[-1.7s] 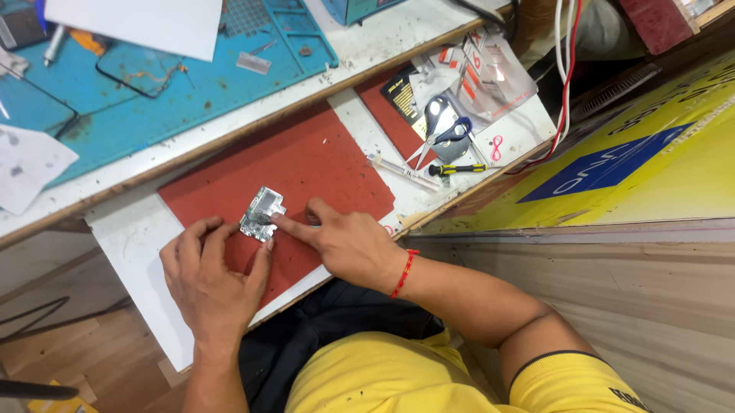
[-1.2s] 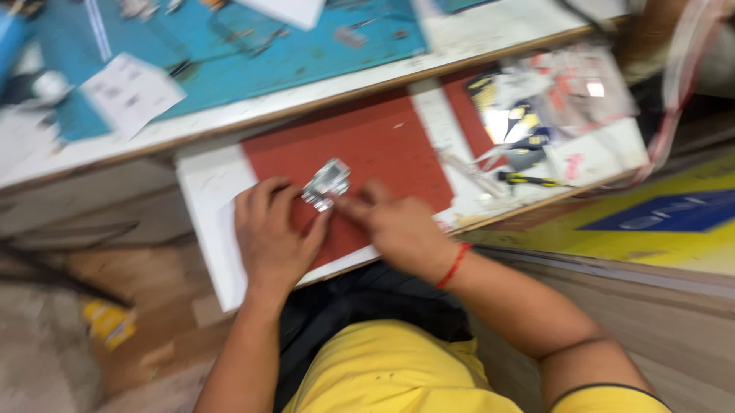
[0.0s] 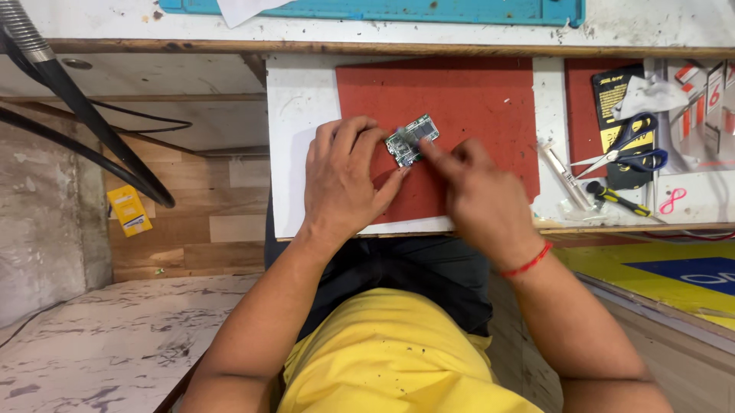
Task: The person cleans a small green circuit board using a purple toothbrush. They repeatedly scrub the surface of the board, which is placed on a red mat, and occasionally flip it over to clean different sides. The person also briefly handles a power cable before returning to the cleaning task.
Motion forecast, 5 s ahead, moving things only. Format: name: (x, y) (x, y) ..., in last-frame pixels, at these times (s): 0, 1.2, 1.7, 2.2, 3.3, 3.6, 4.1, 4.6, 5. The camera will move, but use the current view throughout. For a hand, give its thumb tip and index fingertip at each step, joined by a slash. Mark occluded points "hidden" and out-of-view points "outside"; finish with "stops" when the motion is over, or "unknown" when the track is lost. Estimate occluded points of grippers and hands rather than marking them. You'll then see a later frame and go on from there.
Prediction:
small green circuit board: (411, 140) (408, 141) (396, 132) (396, 136) (392, 135) (391, 129) (396, 124) stops
purple toothbrush: (416, 145) (429, 139) (402, 156) (414, 149) (399, 117) (420, 97) (412, 125) (417, 174) (384, 183)
left hand: (400, 175)/(381, 138) (402, 178)/(382, 140) (383, 165)/(368, 131) (383, 167)/(367, 125) (373, 161)/(359, 122) (371, 149)/(354, 115) (449, 165)/(409, 111) (408, 183)/(431, 202) (372, 208)/(378, 180)
right hand: (455, 174)/(426, 138) (457, 176)/(431, 144) (450, 190)/(419, 153) (450, 189)/(423, 149) (436, 123)/(395, 118) (439, 108)/(421, 88) (417, 134)/(418, 120) (431, 148)/(424, 109) (431, 161)/(411, 146)

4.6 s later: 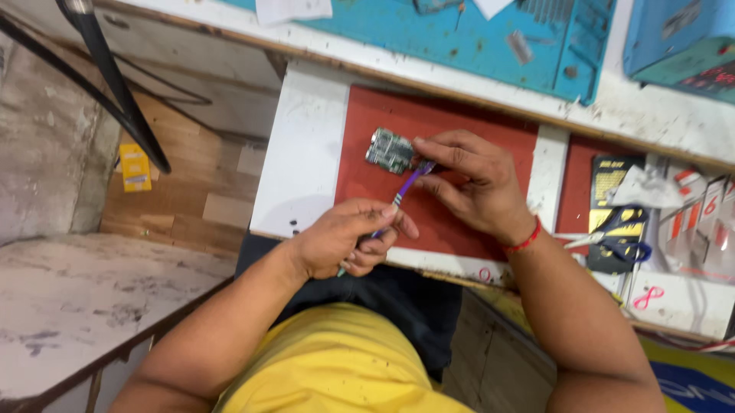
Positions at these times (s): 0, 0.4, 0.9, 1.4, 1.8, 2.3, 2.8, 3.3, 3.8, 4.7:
small green circuit board: (392, 151) (392, 151) (392, 152) (390, 148) (395, 146) (396, 155) (397, 152) (395, 150) (393, 150) (387, 136)
purple toothbrush: (397, 200) (363, 200) (366, 175) (379, 181) (380, 199) (377, 190) (380, 171) (375, 194) (364, 166) (362, 155)
left hand: (388, 206)/(407, 230) (346, 220)/(358, 195) (345, 202)/(356, 173) (349, 225)/(361, 192) (354, 234)/(367, 204) (356, 220)/(364, 193) (364, 212)/(371, 184) (351, 222)/(361, 195) (343, 206)/(352, 179) (338, 195)/(347, 163)
right hand: (416, 177)/(415, 139) (416, 190)/(399, 171) (413, 166)/(418, 139) (413, 167)/(419, 141) (420, 168)/(424, 137) (421, 168)/(425, 140) (418, 169)/(423, 142) (417, 167)/(422, 140) (415, 168)/(420, 142) (413, 154)/(416, 126)

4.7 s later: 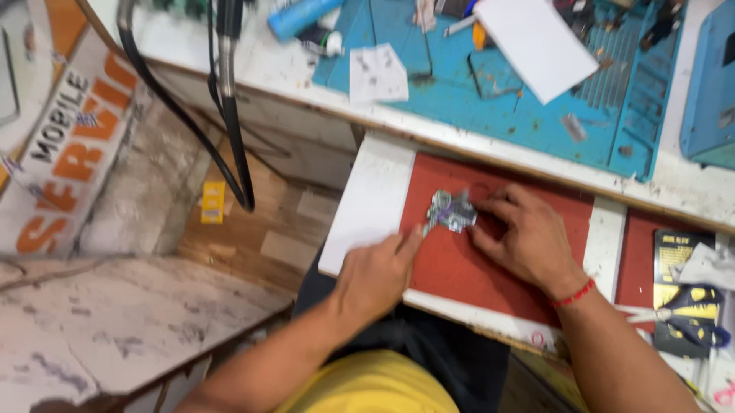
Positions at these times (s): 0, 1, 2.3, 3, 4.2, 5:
small green circuit board: (452, 212) (451, 223) (450, 227) (451, 223) (450, 224) (456, 225)
purple toothbrush: (430, 226) (422, 244) (428, 238) (405, 231) (409, 237) (445, 235)
left hand: (405, 258)/(416, 231) (402, 271)/(412, 248) (403, 269)/(416, 241) (381, 259)/(395, 238) (383, 258)/(401, 241) (428, 251)/(433, 235)
right hand: (474, 229)/(478, 206) (474, 237)/(476, 216) (472, 241)/(474, 218) (474, 238)/(475, 215) (472, 238)/(475, 214) (685, 315)/(705, 313)

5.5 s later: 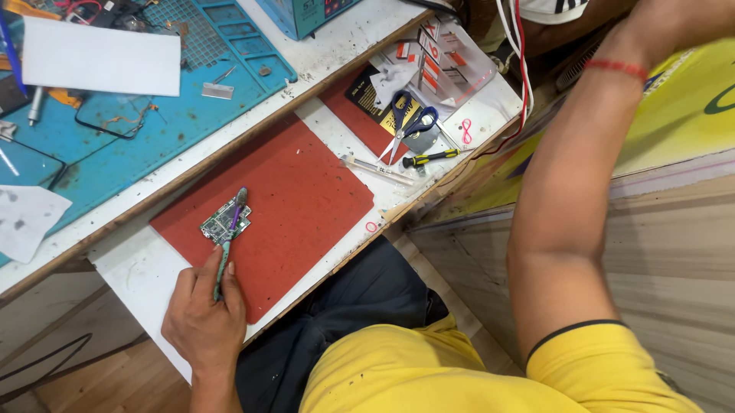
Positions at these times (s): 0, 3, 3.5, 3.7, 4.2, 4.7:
purple toothbrush: (227, 241) (223, 243) (222, 247) (222, 246) (170, 251) (217, 251)
left hand: (228, 266)/(220, 251) (225, 271)/(214, 254) (225, 272)/(215, 255) (226, 272)/(215, 254) (179, 279)/(168, 260) (230, 283)/(232, 262)

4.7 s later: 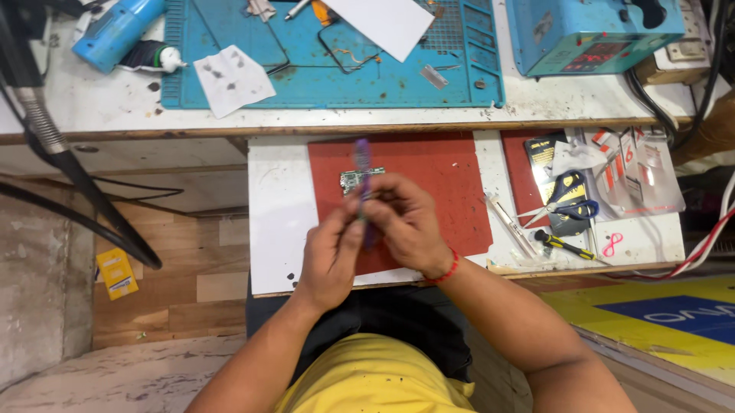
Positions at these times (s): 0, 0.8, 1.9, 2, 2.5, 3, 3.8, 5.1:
purple toothbrush: (364, 197) (366, 196) (360, 188) (361, 186) (365, 178) (366, 193) (385, 176) (389, 176)
left hand: (360, 228)/(365, 213) (352, 211)/(334, 176) (351, 209)/(335, 177) (350, 209)/(335, 176) (354, 210)/(333, 169) (350, 211)/(337, 178) (351, 212)/(336, 182) (356, 213)/(338, 183)
right hand: (373, 201)/(367, 187) (399, 217)/(376, 181) (398, 204)/(368, 184) (401, 205)/(365, 185) (399, 209)/(365, 182) (396, 220)/(374, 186) (404, 214)/(382, 181) (410, 212)/(384, 183)

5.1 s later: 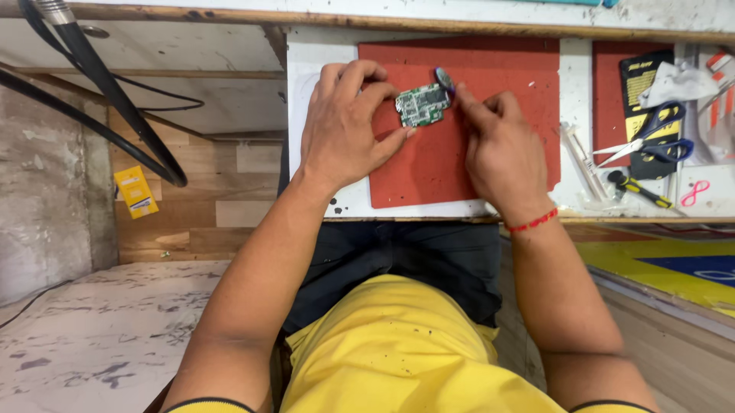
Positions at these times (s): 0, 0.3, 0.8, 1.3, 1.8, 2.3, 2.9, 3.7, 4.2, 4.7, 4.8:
small green circuit board: (421, 106) (425, 99) (425, 91) (425, 91) (428, 102) (428, 100) (417, 101) (424, 93) (416, 100) (420, 96) (422, 92)
purple toothbrush: (452, 91) (424, 106) (418, 113) (415, 95) (414, 126) (438, 111) (439, 88) (422, 93) (439, 86) (442, 102) (438, 100)
left hand: (409, 131)/(393, 94) (407, 133)/(395, 91) (409, 166)/(409, 126) (402, 154)/(397, 120) (416, 133)/(399, 89) (418, 133)/(402, 87) (407, 131)/(394, 89) (409, 130)/(394, 90) (408, 127)/(390, 91) (409, 127)/(396, 85) (410, 126)/(396, 84)
right hand: (470, 136)/(444, 99) (461, 136)/(439, 97) (458, 146)/(429, 107) (455, 136)/(426, 96) (467, 146)/(438, 108) (474, 156)/(452, 104) (462, 147)/(433, 106) (456, 140)/(430, 99) (461, 138)/(429, 100) (472, 134)/(450, 93) (467, 142)/(443, 99)

